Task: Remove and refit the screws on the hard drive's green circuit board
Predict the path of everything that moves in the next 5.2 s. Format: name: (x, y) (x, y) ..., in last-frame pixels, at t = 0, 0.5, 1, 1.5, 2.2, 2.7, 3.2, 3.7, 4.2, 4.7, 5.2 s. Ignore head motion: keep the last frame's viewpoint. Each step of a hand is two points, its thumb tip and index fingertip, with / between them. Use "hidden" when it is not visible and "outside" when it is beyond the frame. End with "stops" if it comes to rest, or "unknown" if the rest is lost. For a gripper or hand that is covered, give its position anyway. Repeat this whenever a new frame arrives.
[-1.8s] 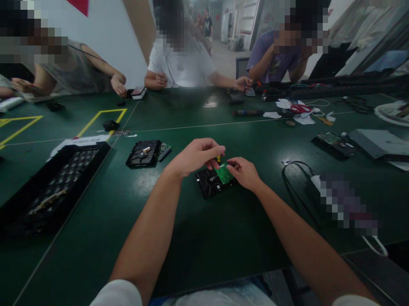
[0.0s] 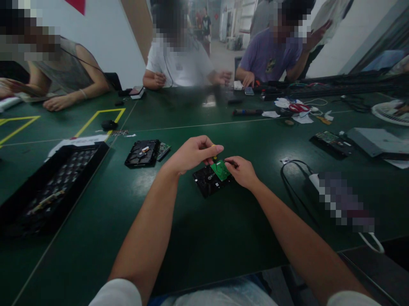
left hand: (225, 148)/(216, 152) (223, 144)/(227, 148) (225, 149)/(217, 152) (224, 143)/(222, 151) (223, 148)/(221, 148) (226, 149)/(218, 150) (222, 143)/(225, 150) (225, 148)/(219, 150) stops

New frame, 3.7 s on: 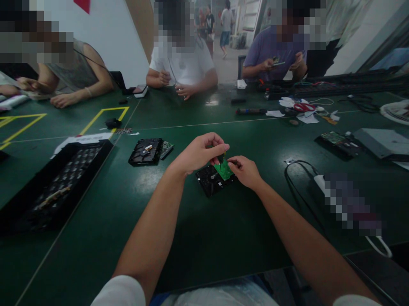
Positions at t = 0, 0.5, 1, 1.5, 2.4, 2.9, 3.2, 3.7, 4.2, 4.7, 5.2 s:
small yellow and black screwdriver: (224, 156) (222, 156) (222, 158) (220, 157) (221, 155) (223, 153) (222, 155) (218, 155) (219, 152) (218, 149) (220, 152)
left hand: (230, 147)/(224, 149) (228, 145)/(227, 151) (230, 151)/(224, 151) (231, 149)/(225, 149) (231, 146)/(227, 147) (228, 144)/(227, 146) (232, 148)/(224, 147) (231, 145)/(226, 152) (229, 140)/(225, 151) (222, 134)/(223, 146) (229, 142)/(224, 146)
right hand: (229, 164)/(227, 161) (230, 164)/(227, 161) (230, 164)/(228, 161) (229, 164)/(227, 161) (230, 164)/(227, 161) (229, 164)/(227, 161) (229, 164)/(227, 161) (229, 164)/(227, 162) (227, 189)/(225, 163) (223, 186)/(224, 164) (231, 164)/(229, 160)

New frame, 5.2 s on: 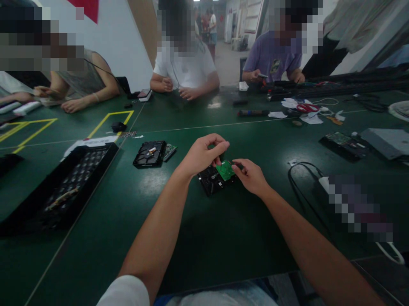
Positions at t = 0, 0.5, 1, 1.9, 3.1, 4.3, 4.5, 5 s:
left hand: (230, 144)/(226, 148) (229, 144)/(229, 145) (230, 145)/(229, 148) (229, 148)/(236, 148) (227, 145)/(232, 146) (232, 144)/(234, 147) (229, 142)/(233, 147) (233, 146)/(230, 150)

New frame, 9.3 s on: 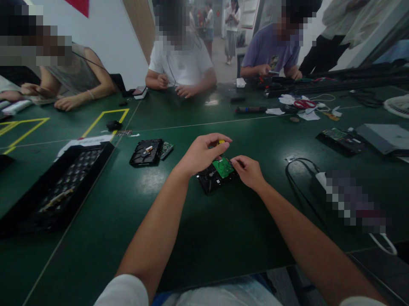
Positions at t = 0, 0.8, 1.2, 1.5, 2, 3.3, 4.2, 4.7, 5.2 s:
left hand: (230, 144)/(233, 143) (227, 141)/(224, 145) (231, 143)/(220, 145) (229, 142)/(223, 144) (225, 136)/(225, 139) (224, 138)/(227, 143) (227, 141)/(228, 144) (225, 141)/(229, 142) (225, 137)/(229, 142)

